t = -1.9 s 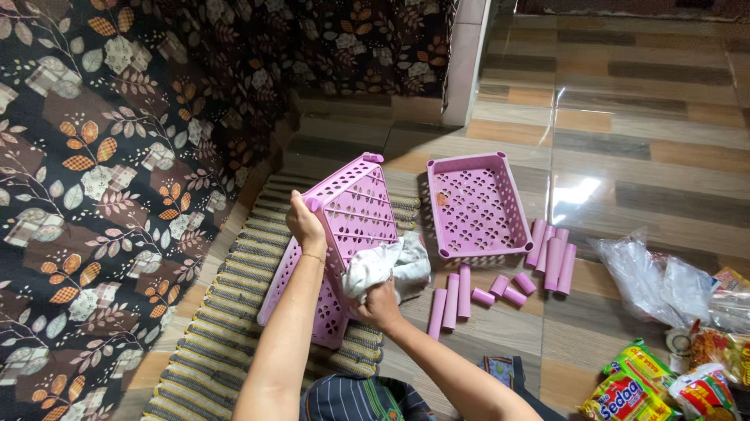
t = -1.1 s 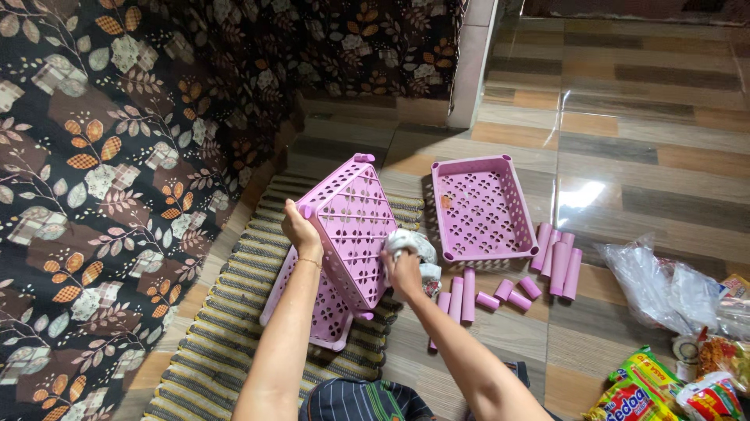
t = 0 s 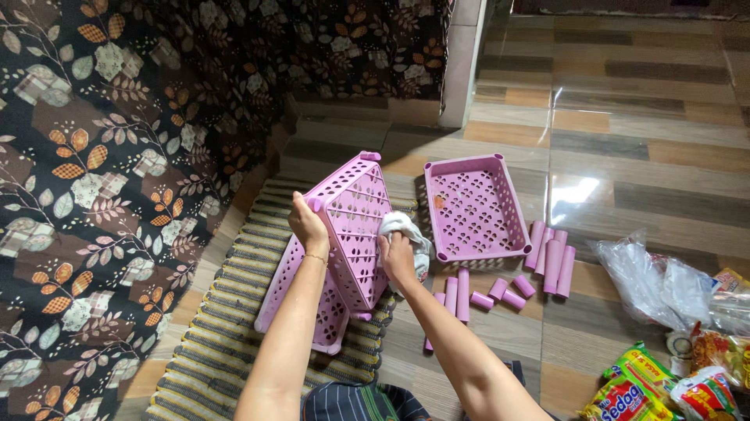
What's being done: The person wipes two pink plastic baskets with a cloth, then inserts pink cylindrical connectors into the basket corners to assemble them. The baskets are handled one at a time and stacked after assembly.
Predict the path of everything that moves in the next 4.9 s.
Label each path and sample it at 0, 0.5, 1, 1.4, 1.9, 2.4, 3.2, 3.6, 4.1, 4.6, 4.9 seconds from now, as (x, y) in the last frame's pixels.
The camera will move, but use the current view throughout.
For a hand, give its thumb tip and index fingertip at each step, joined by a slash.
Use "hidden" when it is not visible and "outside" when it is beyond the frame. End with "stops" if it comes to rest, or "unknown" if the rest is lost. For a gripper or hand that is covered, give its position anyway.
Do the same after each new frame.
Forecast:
pink perforated plastic basket: (352, 228) (361, 225) (363, 227) (368, 228) (368, 198) (409, 202) (479, 203) (477, 204) (474, 206) (479, 211) (479, 211)
pink perforated plastic basket: (307, 297) (307, 297) (307, 297) (307, 297) (307, 297) (307, 297) (307, 297) (307, 297) (307, 297) (307, 297) (320, 286)
white cloth: (407, 237) (408, 201) (410, 211) (415, 244) (388, 299) (375, 301) (375, 301) (375, 301) (375, 301) (375, 301) (377, 310)
left hand: (294, 192)/(317, 208) (307, 188)/(331, 199) (313, 189)/(337, 202) (312, 190)/(336, 205) (310, 183)/(332, 201) (416, 229)/(400, 228) (440, 262)/(443, 250) (440, 263)/(442, 253) (440, 269)/(443, 241) (350, 247)/(332, 237) (293, 301)/(273, 310)
right hand: (381, 238)/(391, 232) (392, 193)/(404, 187) (398, 194)/(408, 193) (406, 249)/(410, 254) (364, 302)/(371, 293) (440, 233)/(428, 235) (506, 236)/(516, 234) (504, 241)/(514, 239) (504, 244)/(524, 243) (410, 260)/(422, 235) (383, 349)/(353, 305)

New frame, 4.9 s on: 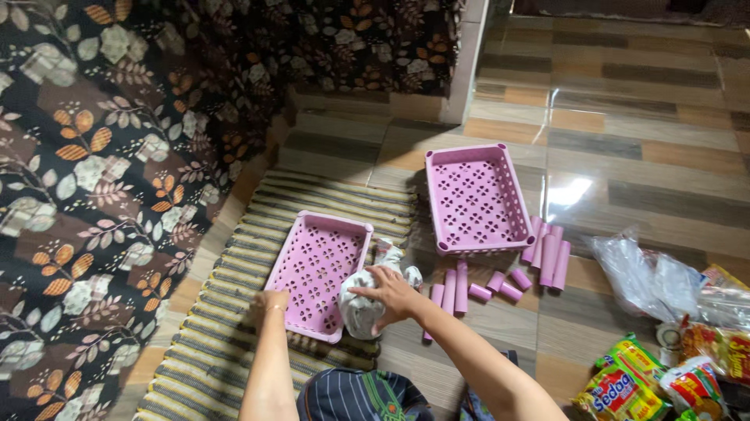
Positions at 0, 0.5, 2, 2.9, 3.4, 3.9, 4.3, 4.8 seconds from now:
pink perforated plastic basket: (318, 274) (314, 261) (344, 255) (341, 253) (347, 255) (347, 248) (351, 243) (364, 244)
white cloth: (375, 295) (387, 301) (358, 230) (396, 237) (373, 226) (387, 238) (398, 240) (424, 246)
left hand: (290, 289)/(270, 298) (263, 276)/(256, 282) (363, 233)/(332, 204) (350, 227)/(333, 214) (359, 221)/(335, 203) (355, 221)/(331, 210) (351, 220)/(333, 211) (359, 224)/(348, 206)
right hand: (379, 335)/(351, 292) (396, 301)/(383, 295) (343, 221)/(346, 197) (387, 215)/(397, 191) (345, 232)/(351, 200) (370, 215)/(376, 195) (395, 213)/(402, 197) (422, 230)/(426, 206)

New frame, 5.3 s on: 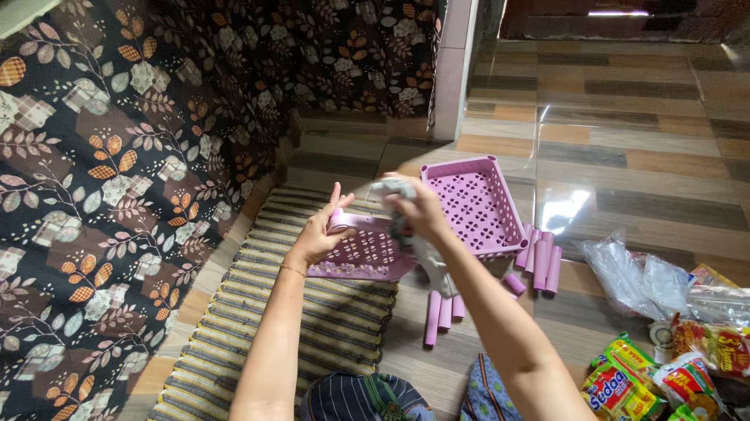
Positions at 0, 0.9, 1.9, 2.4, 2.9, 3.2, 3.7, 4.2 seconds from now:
pink perforated plastic basket: (363, 247) (366, 237) (341, 226) (352, 235) (382, 256) (385, 254) (374, 245) (368, 253)
white cloth: (410, 222) (424, 252) (394, 255) (409, 279) (408, 182) (396, 207) (424, 226) (398, 212)
left hand: (357, 234)/(338, 181) (349, 220)/(340, 179) (324, 203)/(324, 214) (331, 202)/(327, 207) (381, 208)/(386, 208) (371, 213)/(377, 200) (342, 213)/(353, 202) (344, 198)/(346, 208)
right hand: (392, 200)/(391, 181) (414, 237)/(417, 222) (382, 257)/(384, 242) (400, 280)/(398, 269) (387, 189)/(394, 171) (375, 218)/(369, 199) (415, 210)/(420, 199) (365, 219)/(366, 199)

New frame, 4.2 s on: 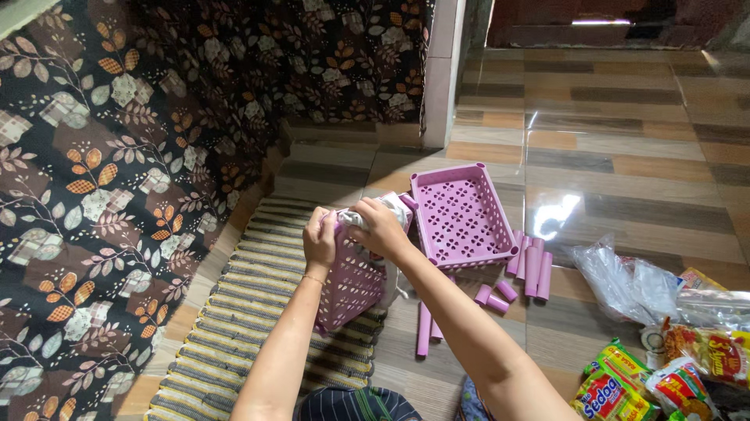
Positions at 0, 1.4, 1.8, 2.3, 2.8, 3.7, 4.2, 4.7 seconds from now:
pink perforated plastic basket: (356, 267) (345, 265) (339, 269) (327, 267) (345, 248) (337, 249) (345, 246) (332, 255)
white cloth: (384, 225) (400, 238) (392, 245) (394, 262) (387, 239) (396, 261) (412, 275) (342, 236)
left hand: (331, 212)/(333, 222) (294, 230)/(299, 241) (324, 223)/(319, 209) (357, 223)/(335, 235) (334, 209)/(325, 233) (308, 214)/(312, 227) (301, 205)/(308, 220) (292, 200)/(300, 217)
right hand: (352, 232)/(352, 212) (381, 213)/(383, 199) (368, 219)/(381, 214) (380, 236)/(391, 241) (382, 222)/(380, 216) (390, 224)/(391, 220) (411, 251)/(417, 245) (306, 236)/(312, 214)

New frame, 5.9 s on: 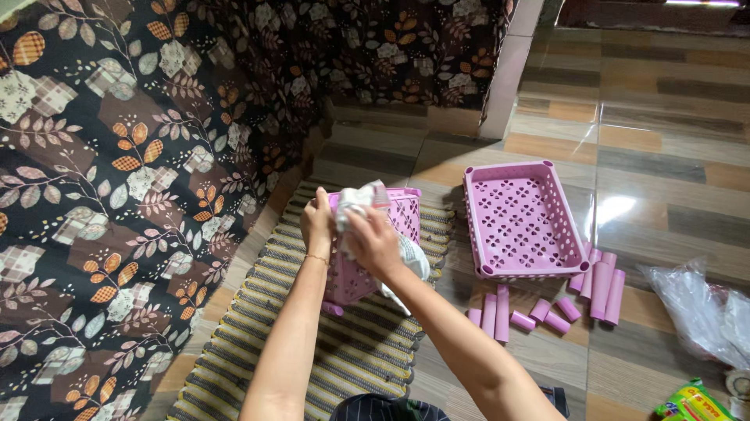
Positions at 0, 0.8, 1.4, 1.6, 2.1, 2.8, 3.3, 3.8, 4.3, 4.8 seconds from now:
pink perforated plastic basket: (368, 243) (360, 243) (356, 248) (356, 249) (360, 247) (364, 247) (374, 248) (382, 252) (389, 250) (400, 227)
white cloth: (377, 228) (411, 250) (412, 260) (418, 276) (381, 250) (408, 269) (417, 292) (441, 245) (440, 303) (405, 312)
left hand: (319, 187)/(331, 205) (304, 192)/(318, 211) (291, 205)/(310, 229) (288, 207)/(308, 228) (295, 203)/(316, 225) (295, 201)/(318, 225) (313, 203)/(326, 211) (348, 211)/(358, 224) (374, 203)/(362, 206) (373, 221)/(365, 205)
right hand: (348, 230)/(348, 213) (407, 225)/(410, 211) (407, 254)/(410, 240) (411, 269)/(414, 257) (364, 265)/(368, 245) (412, 252)/(415, 237) (426, 266)/(428, 253) (445, 225)/(460, 204) (412, 274)/(414, 250) (379, 277)/(389, 261)

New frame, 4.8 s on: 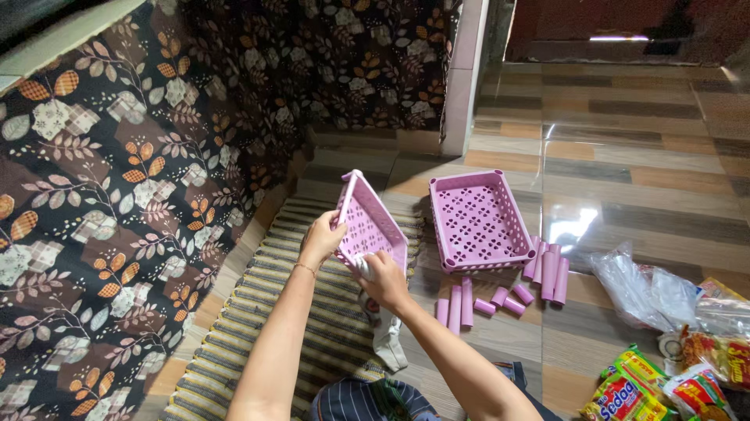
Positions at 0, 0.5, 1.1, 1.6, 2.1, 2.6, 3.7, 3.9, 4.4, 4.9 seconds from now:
pink perforated plastic basket: (371, 229) (357, 257) (364, 252) (367, 249) (373, 253) stops
white cloth: (379, 304) (397, 262) (375, 243) (378, 254) (379, 269) (400, 287) (379, 280) (387, 287) (389, 289) (379, 255)
right hand: (354, 274)/(363, 259) (396, 221)/(399, 210) (347, 231)/(363, 206) (340, 252)/(335, 230) (347, 283)/(333, 274) (379, 315)/(372, 313) (353, 290)/(346, 279) (360, 298)/(354, 288) (372, 303)/(371, 292) (346, 254)/(355, 229)

